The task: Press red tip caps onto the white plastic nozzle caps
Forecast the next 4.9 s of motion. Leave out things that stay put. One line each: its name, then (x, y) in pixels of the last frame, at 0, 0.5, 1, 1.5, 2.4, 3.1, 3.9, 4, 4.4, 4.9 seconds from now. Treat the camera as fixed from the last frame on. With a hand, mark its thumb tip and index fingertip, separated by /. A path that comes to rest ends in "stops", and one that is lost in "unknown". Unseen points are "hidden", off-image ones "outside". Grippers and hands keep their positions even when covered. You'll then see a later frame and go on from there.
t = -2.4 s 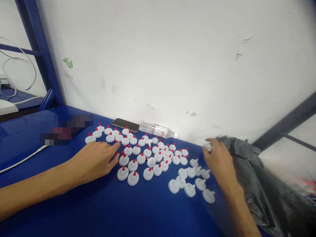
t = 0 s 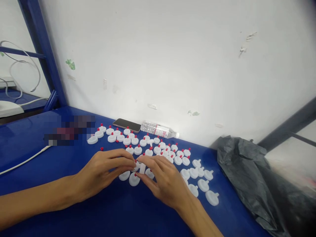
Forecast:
white plastic nozzle cap: (141, 168) (136, 167) (138, 164) (138, 171) (134, 178) (158, 156) (195, 154) stops
white plastic nozzle cap: (197, 163) (197, 163) (197, 163) (197, 163) (197, 163) (197, 163) (197, 163) (197, 163) (197, 162) (200, 146)
small red tip cap: (135, 162) (131, 163) (131, 173) (132, 184) (129, 193) (154, 167) (181, 157) (184, 156) (197, 151) (197, 151)
left hand: (130, 166)/(138, 167) (132, 165)/(134, 164) (130, 171)/(137, 164) (126, 184)/(144, 165) (128, 194)/(145, 171) (125, 161)/(136, 152) (115, 148)/(115, 150) (114, 148)/(115, 152) (116, 148)/(122, 150) (123, 149)/(131, 146)
right hand: (139, 174)/(137, 160) (141, 174)/(136, 162) (131, 187)/(134, 154) (131, 184)/(128, 179) (126, 196)/(129, 188) (156, 163)/(152, 162) (195, 150)/(195, 152) (195, 147)/(196, 151) (194, 158)/(199, 161) (196, 147)/(197, 145)

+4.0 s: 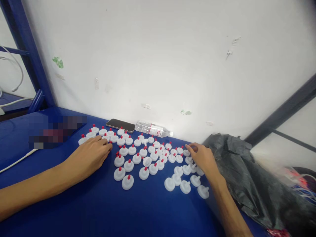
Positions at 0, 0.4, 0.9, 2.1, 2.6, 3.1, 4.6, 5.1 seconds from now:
white plastic nozzle cap: (189, 160) (189, 160) (191, 144) (136, 167) (124, 178) (122, 181) (187, 159) (187, 160)
small red tip cap: (177, 154) (189, 149) stops
small red tip cap: hidden hidden hidden hidden (122, 186) (119, 190) hidden (190, 156)
left hand: (107, 149)/(109, 153) (109, 149)/(116, 151) (117, 150)/(125, 147) (118, 173)/(131, 172) (116, 185)/(129, 152) (115, 194)/(132, 164) (107, 155)/(103, 160) (114, 152)/(111, 156)
right hand: (188, 146)/(189, 149) (187, 156)/(192, 158) (189, 145)/(190, 143) (135, 173)/(133, 160) (123, 183)/(125, 172) (128, 180)/(121, 174) (187, 151)/(190, 155) (202, 168)/(202, 169)

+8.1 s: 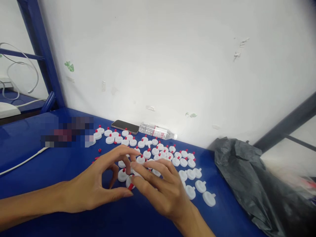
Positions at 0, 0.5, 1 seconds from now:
white plastic nozzle cap: (135, 173) (124, 185) (158, 158)
small red tip cap: (131, 187) (147, 173) (160, 162)
left hand: (128, 189)/(137, 157) (120, 203)/(131, 200) (123, 154)/(123, 163)
right hand: (140, 182)/(133, 182) (128, 200)/(122, 198) (159, 162)/(158, 161)

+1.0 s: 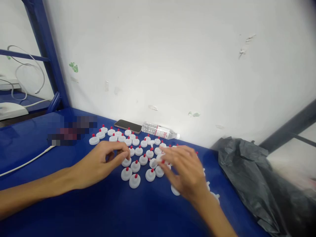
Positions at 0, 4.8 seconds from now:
white plastic nozzle cap: (161, 158) (203, 163)
left hand: (126, 154)/(126, 163) (118, 135)/(119, 139)
right hand: (162, 162)/(161, 161) (199, 143)/(200, 143)

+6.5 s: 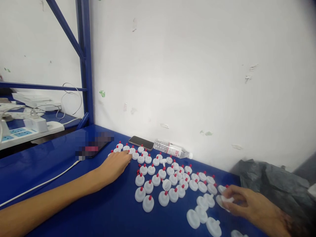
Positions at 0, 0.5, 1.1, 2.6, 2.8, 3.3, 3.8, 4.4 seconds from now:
white plastic nozzle cap: (227, 199) (179, 177) (161, 190) (148, 201) (151, 197) (215, 182) (236, 205) (232, 205)
small red tip cap: hidden hidden hidden (149, 212) (177, 198) (222, 176) hidden hidden
left hand: (128, 160)/(128, 164) (143, 168)/(146, 167) (147, 191)/(157, 189) (146, 222)/(149, 215) (151, 212)/(153, 206) (139, 164)/(142, 165) stops
right hand: (222, 200)/(223, 200) (182, 179)/(179, 165) (158, 196)/(156, 181) (159, 205)/(150, 194) (162, 205)/(150, 199) (213, 177)/(216, 180) (233, 200)/(240, 206) (231, 198)/(237, 205)

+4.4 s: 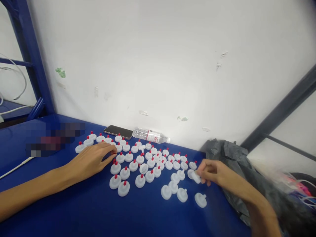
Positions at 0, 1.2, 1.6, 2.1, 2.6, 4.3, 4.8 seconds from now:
white plastic nozzle cap: (196, 177) (192, 171) stops
white plastic nozzle cap: (200, 200) (200, 200) (200, 200) (200, 200) (201, 184) (127, 188) (128, 194)
left hand: (115, 154)/(116, 155) (115, 155)/(117, 155) (115, 155)/(117, 156) (117, 153)/(118, 152) (118, 157)/(123, 153) (111, 204)/(126, 198) (111, 210)/(127, 203)
right hand: (196, 172)/(200, 176) (193, 170)/(197, 170) (193, 171)/(196, 172) (204, 179)/(206, 183) (198, 185)/(196, 179) unknown

